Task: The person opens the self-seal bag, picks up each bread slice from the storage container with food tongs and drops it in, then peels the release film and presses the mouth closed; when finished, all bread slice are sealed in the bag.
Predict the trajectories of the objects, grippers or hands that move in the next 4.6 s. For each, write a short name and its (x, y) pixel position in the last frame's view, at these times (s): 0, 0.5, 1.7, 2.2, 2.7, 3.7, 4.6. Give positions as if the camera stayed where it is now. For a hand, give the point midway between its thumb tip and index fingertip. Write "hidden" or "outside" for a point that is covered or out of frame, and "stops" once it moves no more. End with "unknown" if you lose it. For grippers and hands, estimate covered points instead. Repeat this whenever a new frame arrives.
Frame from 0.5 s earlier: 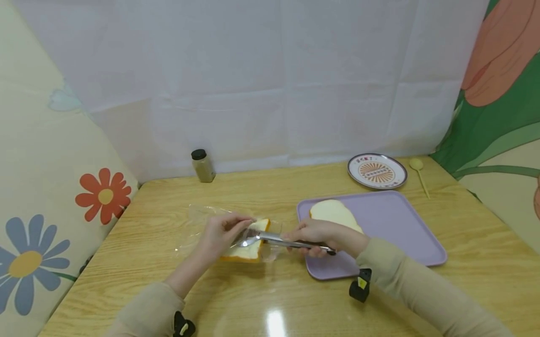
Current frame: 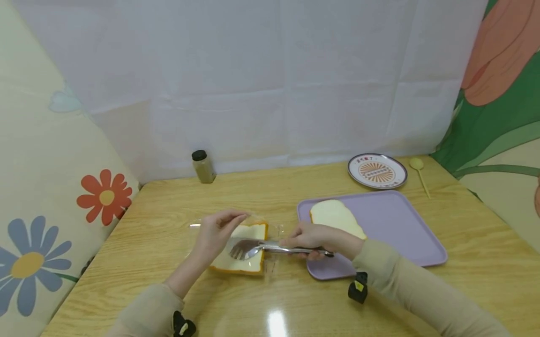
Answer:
metal food tongs: (281, 248) (292, 248) (305, 247) (347, 242) (391, 248) (412, 276) (395, 271)
right hand: (271, 250) (282, 250) (295, 250) (334, 247) (380, 255) (398, 278) (380, 274)

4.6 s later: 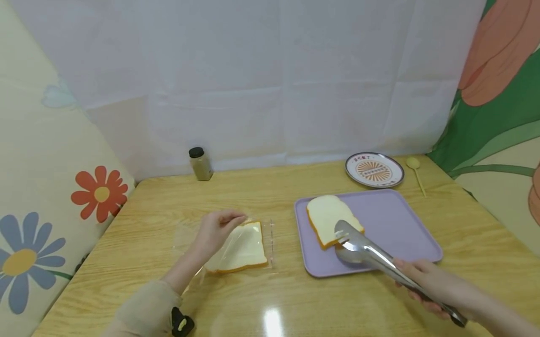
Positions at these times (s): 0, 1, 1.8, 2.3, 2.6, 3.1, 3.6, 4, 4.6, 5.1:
white bread slice with orange crust: (333, 220) (337, 219) (336, 217) (338, 218) (339, 218) (333, 211) (305, 240) (293, 245) (283, 247) (273, 249)
metal food tongs: (391, 269) (383, 257) (370, 243) (368, 242) (369, 242) (370, 234) (347, 245) (336, 247) (327, 243) (318, 244)
right hand: (377, 272) (370, 266) (353, 250) (349, 246) (351, 246) (358, 242) (338, 252) (327, 252) (317, 246) (308, 247)

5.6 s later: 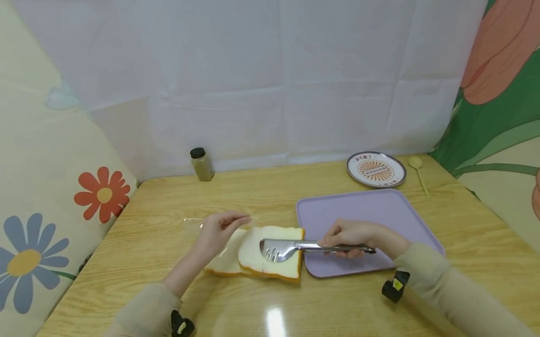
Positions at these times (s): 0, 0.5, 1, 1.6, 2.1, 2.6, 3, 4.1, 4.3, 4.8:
white bread slice with orange crust: (232, 253) (232, 253) (232, 253) (232, 253) (229, 261) (230, 260) (229, 261) (224, 257) (225, 260) (225, 263)
white bread slice with orange crust: (272, 252) (264, 250) (263, 252) (257, 252) (257, 250) (256, 253) (257, 250) (256, 243) (256, 246) (251, 246)
metal food tongs: (316, 247) (308, 246) (307, 246) (301, 249) (303, 247) (299, 249) (300, 247) (317, 246) (317, 248) (312, 247)
left hand: (232, 217) (235, 223) (236, 222) (235, 221) (238, 225) (237, 222) (238, 227) (232, 218) (235, 221) (234, 223)
right hand: (305, 249) (300, 248) (297, 249) (293, 250) (293, 250) (290, 251) (291, 250) (307, 249) (306, 251) (303, 250)

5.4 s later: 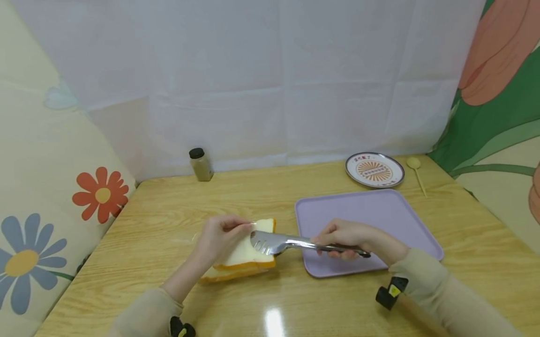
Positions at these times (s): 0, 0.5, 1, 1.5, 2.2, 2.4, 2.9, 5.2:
metal food tongs: (308, 244) (308, 247) (308, 245) (310, 244) (309, 245) (314, 242) (363, 228) (472, 232)
left hand: (235, 225) (234, 223) (235, 222) (233, 218) (233, 219) (228, 216) (226, 213) (235, 224)
right hand: (299, 248) (298, 250) (298, 246) (299, 245) (298, 247) (305, 245) (349, 232) (456, 226)

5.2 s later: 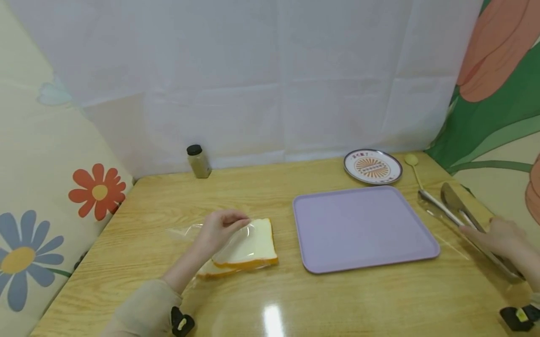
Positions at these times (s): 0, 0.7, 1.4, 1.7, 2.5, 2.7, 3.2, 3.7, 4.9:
clear plastic self-seal bag: (222, 249) (222, 250) (221, 249) (221, 249) (221, 251) (221, 255) (219, 257) (219, 259) (253, 224)
white bread slice with orange crust: (220, 264) (220, 264) (220, 264) (220, 264) (219, 262) (220, 260) (219, 262) (218, 265) (253, 218)
white bread slice with orange crust: (246, 243) (246, 243) (246, 243) (246, 243) (244, 244) (243, 245) (243, 246) (244, 248) (257, 197)
left hand: (233, 221) (232, 221) (231, 221) (231, 221) (228, 216) (224, 213) (225, 221) (229, 225) (210, 186)
right hand: (453, 223) (316, 236) (235, 279) (226, 269) (224, 269) (226, 272) (228, 274) (232, 276) (270, 201)

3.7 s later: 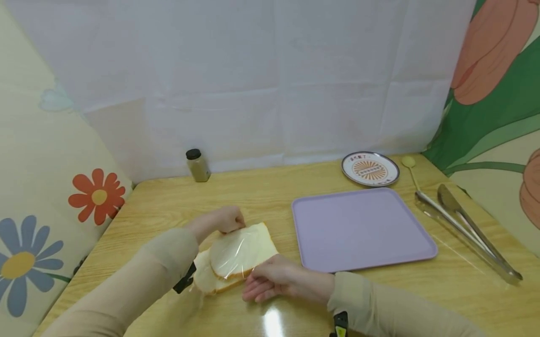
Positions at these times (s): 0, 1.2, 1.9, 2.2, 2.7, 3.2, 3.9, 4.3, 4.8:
clear plastic self-seal bag: (219, 262) (251, 226) (253, 203) (252, 209) (250, 207) (255, 204) (260, 219) (253, 200) (259, 205)
white bread slice with orange crust: (218, 268) (251, 221) (251, 194) (251, 198) (246, 197) (255, 204) (260, 223) (253, 205) (259, 209)
white bread slice with orange crust: (243, 251) (256, 199) (248, 180) (248, 178) (244, 175) (252, 187) (259, 204) (251, 185) (258, 187)
left hand: (228, 228) (209, 189) (196, 182) (193, 181) (190, 180) (200, 180) (211, 195) (200, 183) (202, 183)
right hand: (231, 278) (269, 203) (275, 177) (276, 174) (275, 176) (272, 178) (274, 196) (275, 178) (275, 178)

